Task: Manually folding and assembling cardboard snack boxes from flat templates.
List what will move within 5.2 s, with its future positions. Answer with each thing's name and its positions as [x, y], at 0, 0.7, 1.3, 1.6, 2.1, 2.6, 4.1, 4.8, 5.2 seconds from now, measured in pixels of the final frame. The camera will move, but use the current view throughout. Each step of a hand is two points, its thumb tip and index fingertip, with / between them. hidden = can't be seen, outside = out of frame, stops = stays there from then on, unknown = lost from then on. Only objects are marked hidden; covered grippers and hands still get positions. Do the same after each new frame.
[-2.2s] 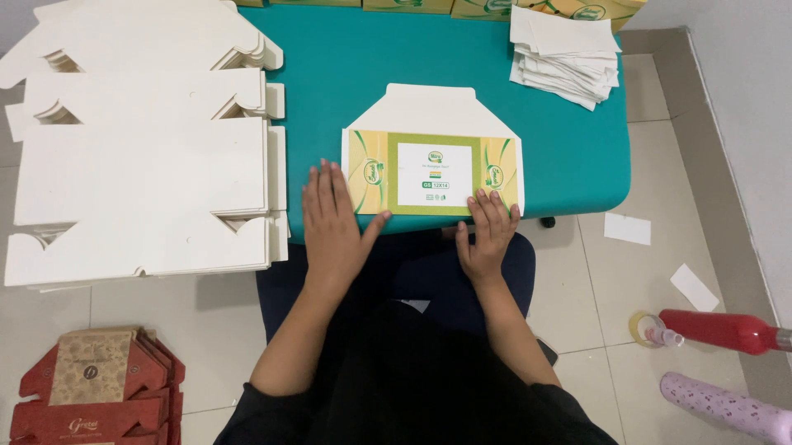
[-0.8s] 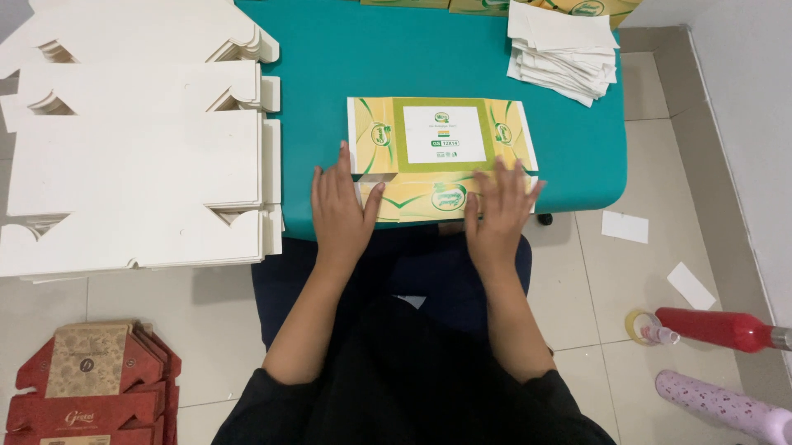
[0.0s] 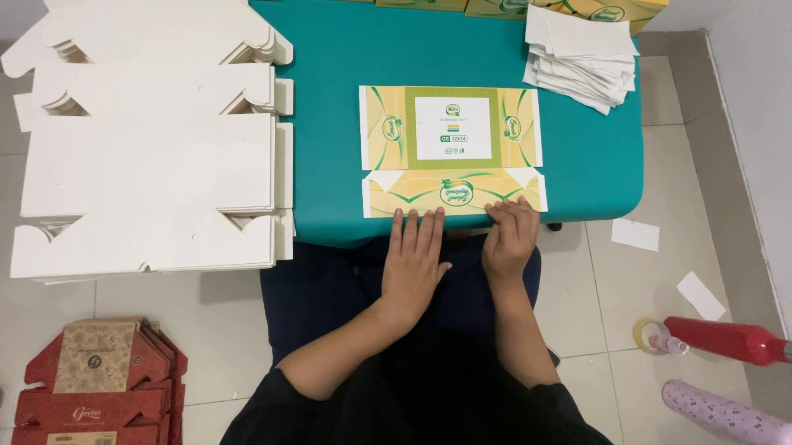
yellow-green printed cardboard box template with white inside: [452, 151] [451, 150] [457, 146] [452, 154] [710, 176] [494, 111] [489, 133] stops
left hand: [449, 264]/[440, 212] [450, 271]/[438, 215] [438, 278]/[442, 223] [435, 277]/[440, 227] [439, 275]/[437, 224] [442, 281]/[445, 236] [378, 208]/[380, 175] [389, 198]/[392, 181] [398, 197]/[393, 181]
right hand: [499, 211]/[484, 205] [548, 200]/[536, 187] [551, 158]/[574, 132] [544, 184]/[558, 153] [735, 290]/outside [467, 204]/[461, 186] [381, 215]/[401, 174] [404, 211]/[405, 184] [404, 213]/[406, 181]

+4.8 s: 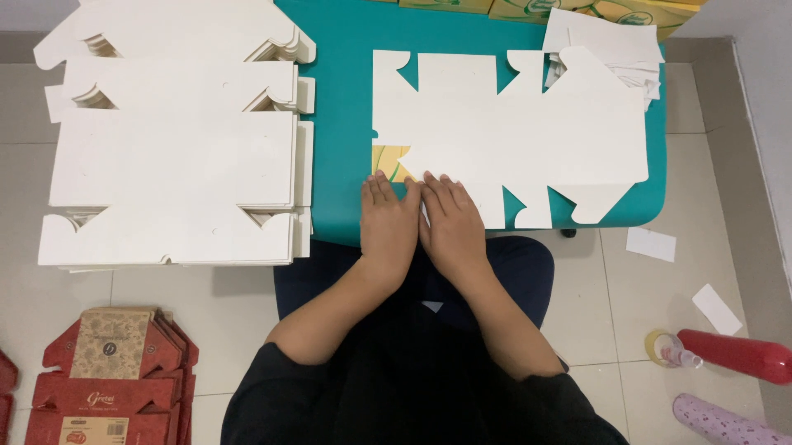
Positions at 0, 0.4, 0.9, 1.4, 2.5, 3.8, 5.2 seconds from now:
yellow-green printed cardboard box template with white inside: [505, 137] [506, 137] [504, 130] [498, 127] [503, 125] [477, 140] [471, 139]
left hand: [402, 197]/[405, 179] [412, 196]/[406, 179] [410, 205]/[412, 172] [424, 204]/[414, 170] [430, 203]/[416, 170] [467, 229]/[480, 193] [477, 246]/[477, 196]
right hand: [417, 210]/[419, 183] [417, 212]/[420, 180] [476, 203]/[495, 163] [475, 167]/[521, 128] [491, 192]/[493, 178] [516, 209]/[536, 189] [492, 214]/[491, 187]

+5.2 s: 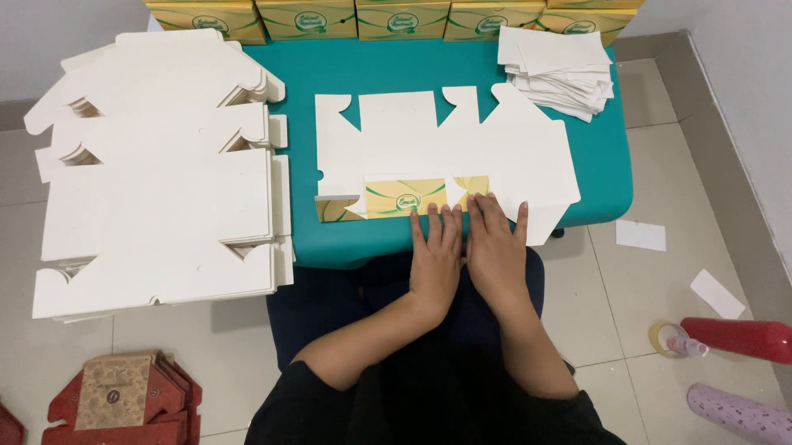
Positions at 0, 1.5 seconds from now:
left hand: [464, 259]/[458, 212] [487, 262]/[502, 214]
right hand: [472, 228]/[468, 202] [512, 212]/[516, 188]

